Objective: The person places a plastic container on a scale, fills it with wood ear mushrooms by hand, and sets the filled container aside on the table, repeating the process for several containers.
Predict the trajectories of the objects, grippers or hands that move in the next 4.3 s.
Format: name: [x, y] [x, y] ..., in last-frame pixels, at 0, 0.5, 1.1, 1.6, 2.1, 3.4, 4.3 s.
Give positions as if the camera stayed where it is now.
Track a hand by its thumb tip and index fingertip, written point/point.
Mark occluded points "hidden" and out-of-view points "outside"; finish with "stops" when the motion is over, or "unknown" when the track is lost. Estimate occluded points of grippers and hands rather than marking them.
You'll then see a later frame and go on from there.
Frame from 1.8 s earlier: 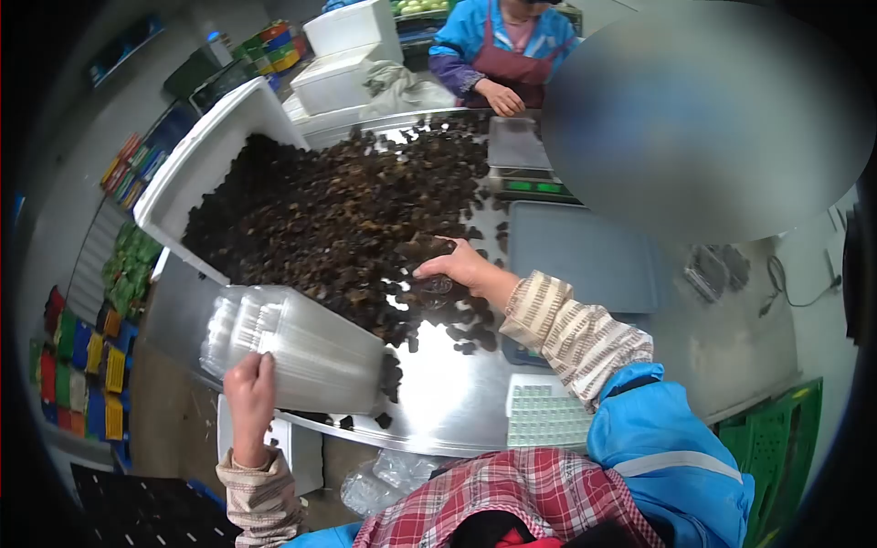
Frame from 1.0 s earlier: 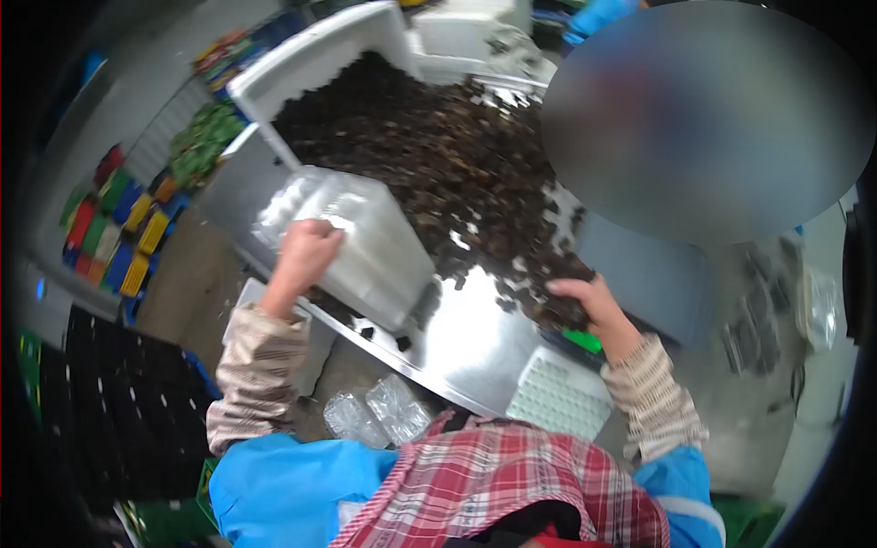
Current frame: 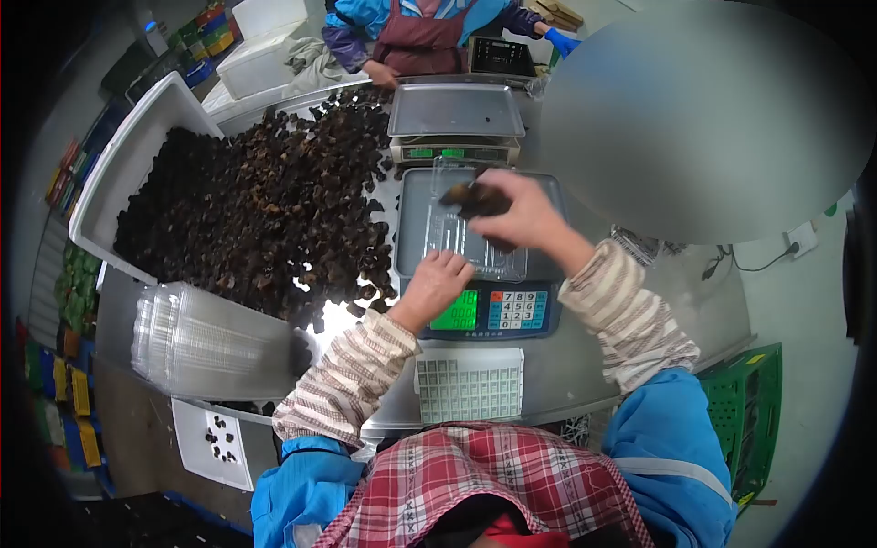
clear plastic clamshell container: [463, 236] [481, 237] stops
handful of wood ear mushrooms: [480, 205] [466, 236] [483, 241] stops
left hand: [458, 281]/[461, 274] [379, 338]/[361, 316] [399, 246]/[389, 218] [410, 239]/[407, 226] [513, 286]/[502, 271] [478, 355]/[481, 355] [441, 264]/[437, 257]
right hand: [476, 228]/[474, 192] [481, 261]/[469, 205] [543, 345]/[549, 338] [475, 349]/[486, 349] [479, 349]/[486, 350] [532, 253]/[535, 247] [540, 256]/[533, 239]

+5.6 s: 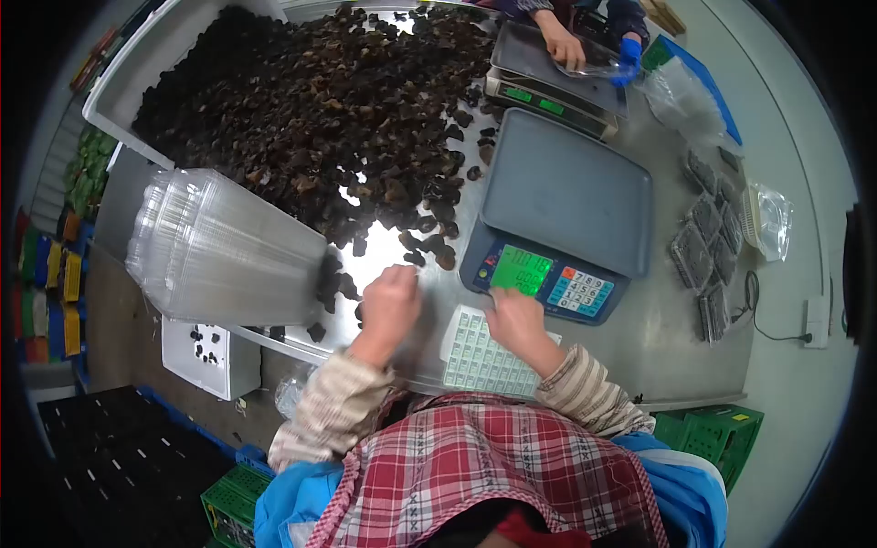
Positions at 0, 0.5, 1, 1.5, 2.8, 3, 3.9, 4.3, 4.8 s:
clear plastic clamshell container: hidden hidden hidden [219, 98] [564, 201] stops
handful of wood ear mushrooms: hidden hidden [361, 152] [499, 143] [567, 205] stops
left hand: [411, 286]/[411, 279] [184, 271]/[171, 246] [187, 270]/[181, 277] [251, 177]/[241, 195] [513, 185]/[506, 172] [517, 201]/[511, 173] [555, 205]/[545, 185] [528, 161]/[526, 176] [409, 254]/[397, 241]
right hand: [486, 311]/[489, 291] [363, 198]/[394, 147] [351, 171]/[352, 151] [488, 107]/[478, 103] [628, 267]/[639, 250] [627, 295]/[636, 281] [511, 316]/[516, 320] [557, 311]/[563, 317] [623, 187]/[622, 190]

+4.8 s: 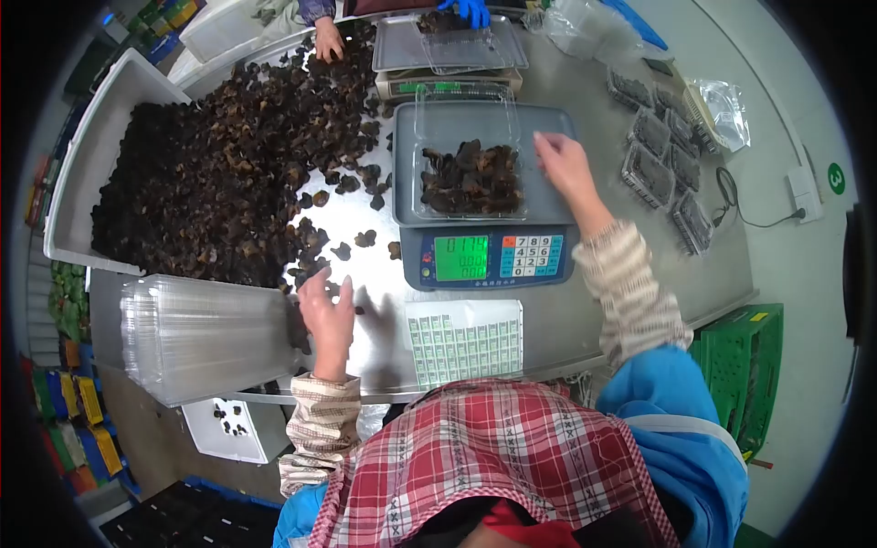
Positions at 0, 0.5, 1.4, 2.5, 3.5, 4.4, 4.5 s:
clear plastic clamshell container: [470, 175] [466, 179] hidden [594, 113] stops
clear plastic clamshell container: hidden hidden hidden [114, 369] [86, 304] [481, 170] [480, 171]
handful of wood ear mushrooms: [470, 179] [466, 179] hidden [594, 113] stops
handful of wood ear mushrooms: hidden hidden hidden [281, 189] [344, 193] [479, 183] [478, 179]
left hand: [347, 280]/[333, 272] [408, 209]/[414, 212] [171, 349]/[152, 340] [174, 363]/[179, 365] [132, 328]/[134, 332] [483, 228]/[474, 218] [482, 226]/[474, 216]
right hand: [531, 136]/[537, 139] [530, 209]/[526, 183] [268, 200]/[283, 152] [271, 183]/[267, 171] [336, 202]/[328, 173] [501, 214]/[464, 172] [499, 214]/[462, 178]

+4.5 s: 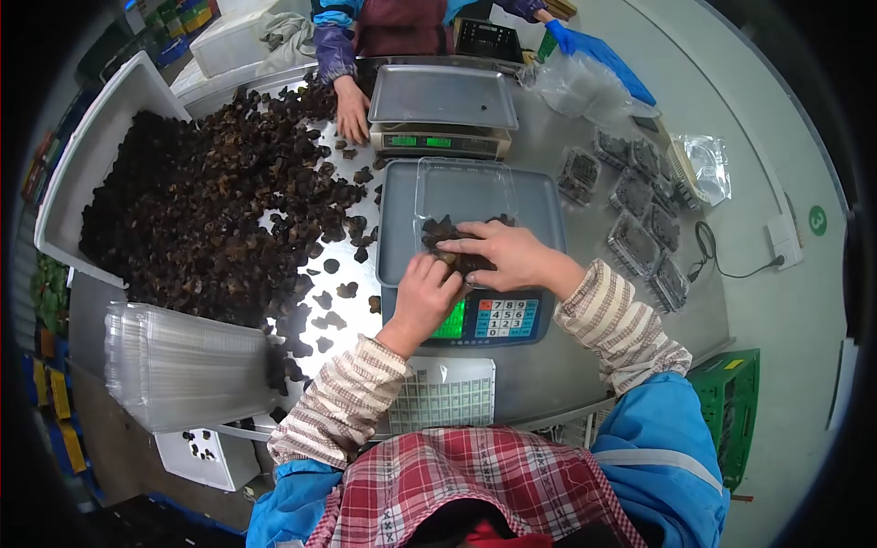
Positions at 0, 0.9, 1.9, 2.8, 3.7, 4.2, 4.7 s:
clear plastic clamshell container: [463, 240] [462, 245] [462, 245] [462, 245] [476, 226] [601, 219] [601, 219]
handful of wood ear mushrooms: [460, 247] [462, 248] [462, 248] [462, 248] [478, 222] [601, 219] [601, 219]
stack of clear plastic containers: [189, 366] [189, 366] [189, 366] [189, 366] [189, 366] [189, 366] [167, 359]
left hand: [462, 291]/[455, 281] [408, 301]/[399, 291] [347, 215]/[355, 218] [393, 161]/[357, 164] [433, 253]/[430, 239] [169, 390]/[145, 374] [162, 405]/[160, 401]
right hand: [479, 281]/[445, 244] [541, 265]/[546, 229] [574, 199]/[550, 203] [524, 150]/[522, 165] [531, 259]/[526, 239] [313, 359]/[304, 307] [257, 284]/[236, 263]

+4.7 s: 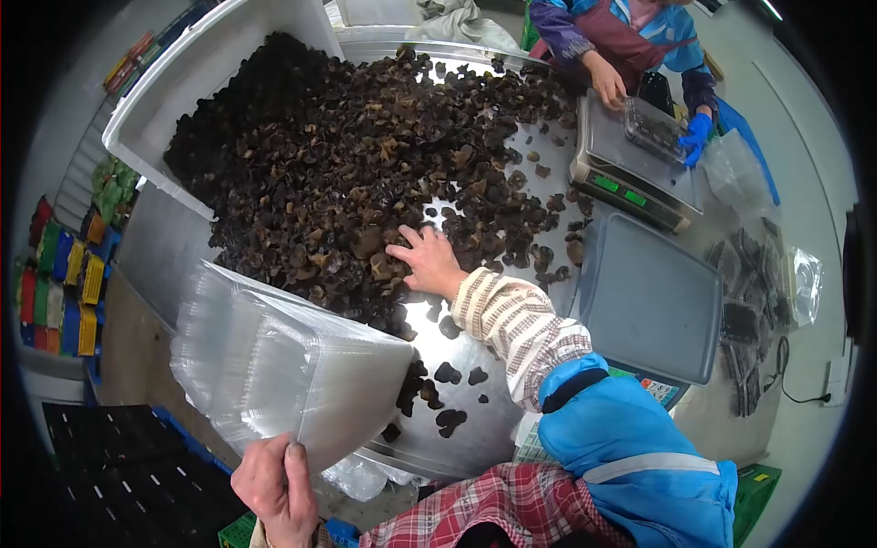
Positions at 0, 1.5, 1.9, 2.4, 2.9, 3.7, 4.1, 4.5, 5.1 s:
clear plastic clamshell container: hidden [663, 322] [663, 332] [663, 332] [663, 332] [626, 309] [640, 319] [666, 306] [742, 397]
handful of wood ear mushrooms: [408, 255] [632, 300] [645, 327] [653, 328] [645, 324] [638, 319] [638, 318] [668, 304] [741, 397]
left hand: [292, 449]/[290, 443] [632, 367]/[639, 363] [538, 354]/[530, 335] [473, 343]/[465, 351] [545, 322]/[538, 336] [532, 337]/[514, 324] [615, 333]/[604, 333] [659, 334]/[656, 317] [297, 451]/[273, 440]
right hand: [407, 281]/[388, 250] [654, 330]/[660, 307] [675, 372]/[687, 315] [698, 395]/[706, 381] [683, 368]/[693, 348] [710, 266]/[704, 269] [686, 369]/[691, 345] [703, 363]/[704, 337] [380, 305]/[362, 249]

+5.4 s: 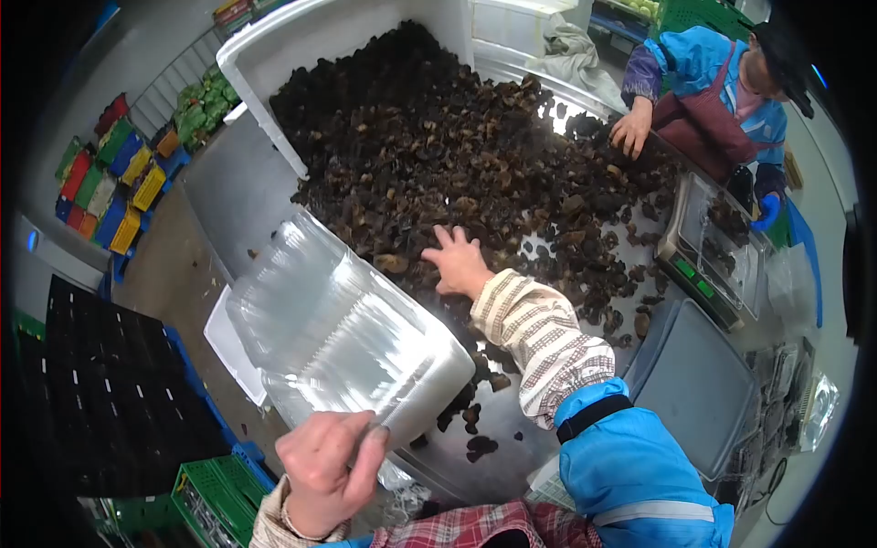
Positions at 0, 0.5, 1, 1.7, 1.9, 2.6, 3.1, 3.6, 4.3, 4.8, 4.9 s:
clear plastic clamshell container: hidden [211, 339] [692, 397] [708, 421] [710, 422] [706, 417] [706, 417] [706, 417] [710, 417] [790, 450] [790, 450]
handful of wood ear mushrooms: [441, 256] [542, 308] [782, 415] [713, 431] [719, 431] [713, 425] [713, 425] [713, 425] [713, 415] [790, 450] [790, 450]
stack of clear plastic containers: [345, 336] [367, 346] stops
left hand: [372, 430]/[368, 421] [210, 363]/[228, 378] [677, 444]/[677, 443] [679, 448]/[687, 440] [684, 431]/[676, 434] [652, 432]/[662, 441] [538, 408]/[537, 406] [683, 435]/[690, 409] [661, 413]/[659, 405] [651, 460]/[667, 437] [555, 465]/[572, 446]
right hand: [444, 288]/[426, 258] [523, 289]/[529, 270] [765, 407]/[779, 384] [719, 414]/[716, 397] [724, 409]/[725, 387] [663, 460]/[660, 443] [653, 499]/[663, 489] [719, 430]/[715, 425] [705, 452]/[721, 420] [695, 445]/[710, 411] [566, 413]/[611, 367]

